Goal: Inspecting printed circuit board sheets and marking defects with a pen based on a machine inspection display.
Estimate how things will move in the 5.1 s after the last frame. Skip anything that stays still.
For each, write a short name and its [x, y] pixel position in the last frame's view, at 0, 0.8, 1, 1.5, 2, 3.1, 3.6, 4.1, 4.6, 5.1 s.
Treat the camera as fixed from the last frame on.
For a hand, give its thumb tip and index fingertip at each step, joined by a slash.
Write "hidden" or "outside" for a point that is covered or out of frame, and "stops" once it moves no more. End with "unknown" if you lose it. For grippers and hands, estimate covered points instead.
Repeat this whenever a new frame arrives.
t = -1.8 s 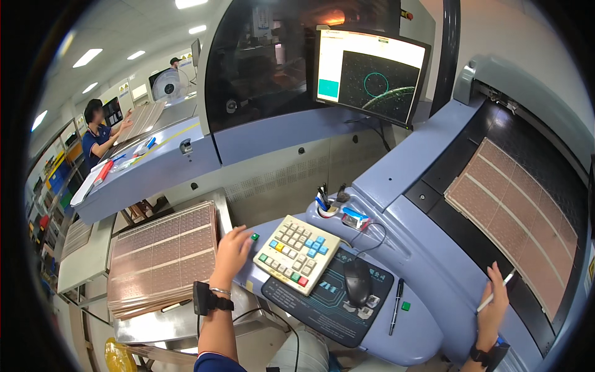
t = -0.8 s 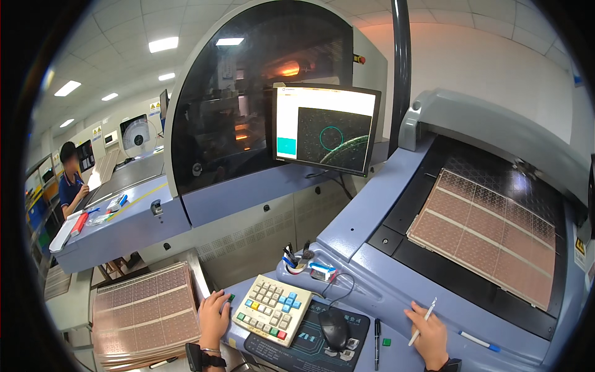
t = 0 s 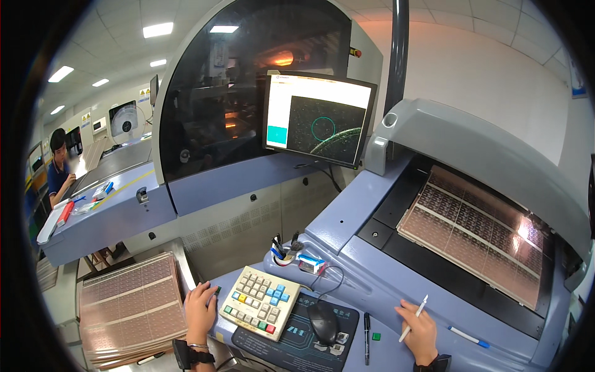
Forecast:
white pen-shaped knife: [414, 319] [455, 311] [516, 288] [548, 253] [543, 242] hidden hidden hidden hidden hidden
right hand: [406, 320]/[400, 310] [449, 299]/[448, 282] [510, 269]/[500, 268] [544, 244]/[542, 242] [537, 232]/[536, 237] [534, 242]/[535, 241] [536, 240]/[536, 243] [538, 237]/[538, 240] [534, 243]/[534, 241] [534, 243]/[534, 240]

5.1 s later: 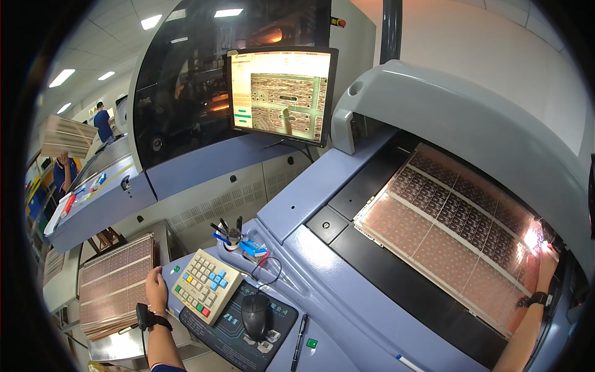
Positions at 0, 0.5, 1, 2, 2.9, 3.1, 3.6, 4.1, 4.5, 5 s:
white pen-shaped knife: hidden hidden hidden hidden hidden hidden hidden [554, 265] [514, 335] [436, 270]
left hand: [159, 275]/[159, 268] [157, 276]/[158, 269] [158, 276]/[159, 268] [158, 277]/[159, 269] [158, 276]/[159, 269] [159, 275]/[161, 268] [158, 277]/[159, 269] [172, 280]/[172, 274] stops
right hand: [543, 250]/[544, 246] [544, 251]/[543, 251] [545, 251]/[544, 251] [545, 248]/[544, 255] [544, 248]/[541, 253] [544, 249]/[543, 253] [544, 250]/[544, 254] [548, 258]/[547, 256] [517, 311]/[514, 305] [437, 255]/[436, 247]

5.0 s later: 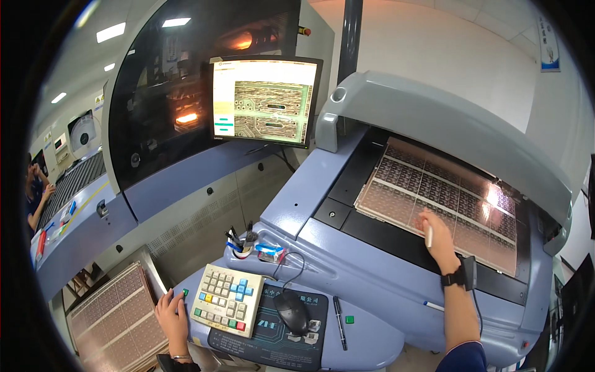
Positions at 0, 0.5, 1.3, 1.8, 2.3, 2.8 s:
white pen-shaped knife: [429, 233] [413, 247] [352, 338] [366, 324] [464, 245] [459, 249]
left hand: [180, 303]/[180, 296] [183, 302]/[183, 296] [186, 302]/[185, 294] [179, 303]/[176, 293] [148, 366]/[134, 350] [140, 355]/[132, 347]
right hand: [426, 222]/[424, 216] [408, 234]/[403, 223] [339, 335]/[330, 326] [356, 315]/[352, 302] [454, 248]/[460, 229] [453, 245]/[455, 228]

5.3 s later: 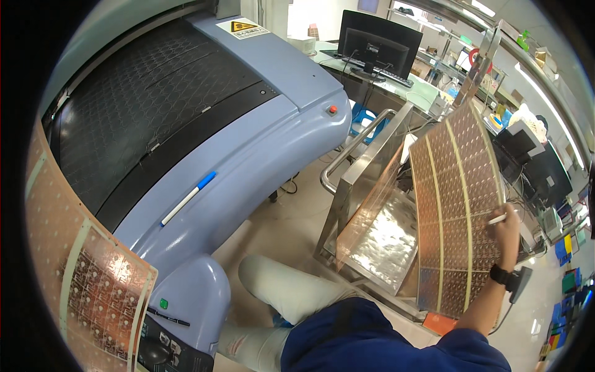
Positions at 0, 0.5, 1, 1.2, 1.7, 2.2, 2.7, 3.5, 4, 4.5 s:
white pen-shaped knife: [501, 218] [435, 222] [399, 193] [374, 193] [323, 144] [254, 103] [236, 94] [216, 86] [196, 115] [156, 246]
copper circuit board sheet: [458, 212] [411, 236] [377, 210] [361, 203] hidden hidden hidden hidden hidden hidden
copper circuit board sheet: hidden hidden [81, 256] [77, 260] [77, 240] [84, 188] [141, 87] [121, 136] [119, 141] [119, 141]
right hand: [500, 213]/[496, 214] [435, 223]/[436, 220] [394, 195]/[395, 196] [371, 189]/[372, 193] [298, 132]/[287, 118] [233, 102]/[227, 105] [251, 42]/[248, 47] [215, 84]/[206, 79] [191, 118]/[182, 113] [135, 243]/[128, 238]

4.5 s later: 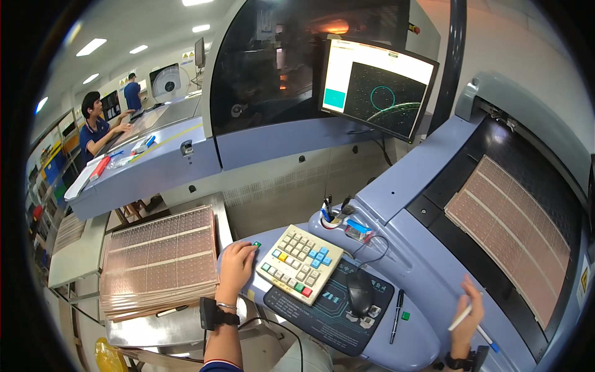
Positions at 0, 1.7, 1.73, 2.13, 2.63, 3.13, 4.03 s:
white pen-shaped knife: [462, 316] [421, 296] stops
right hand: [466, 295]/[466, 284] [419, 286]/[412, 278] stops

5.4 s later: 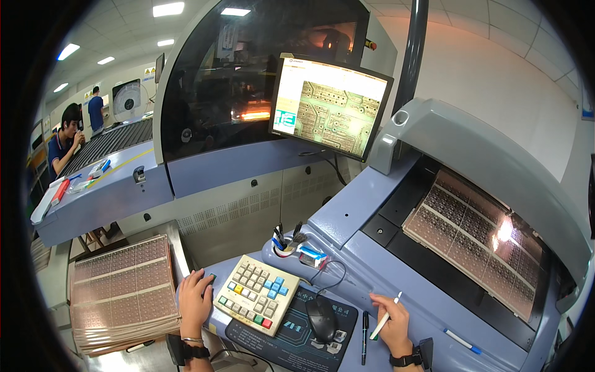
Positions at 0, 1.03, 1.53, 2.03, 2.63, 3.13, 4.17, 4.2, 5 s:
white pen-shaped knife: [386, 315] [385, 315] [387, 315] [387, 316] [386, 315] [389, 316] [394, 318] [396, 317] [480, 332]

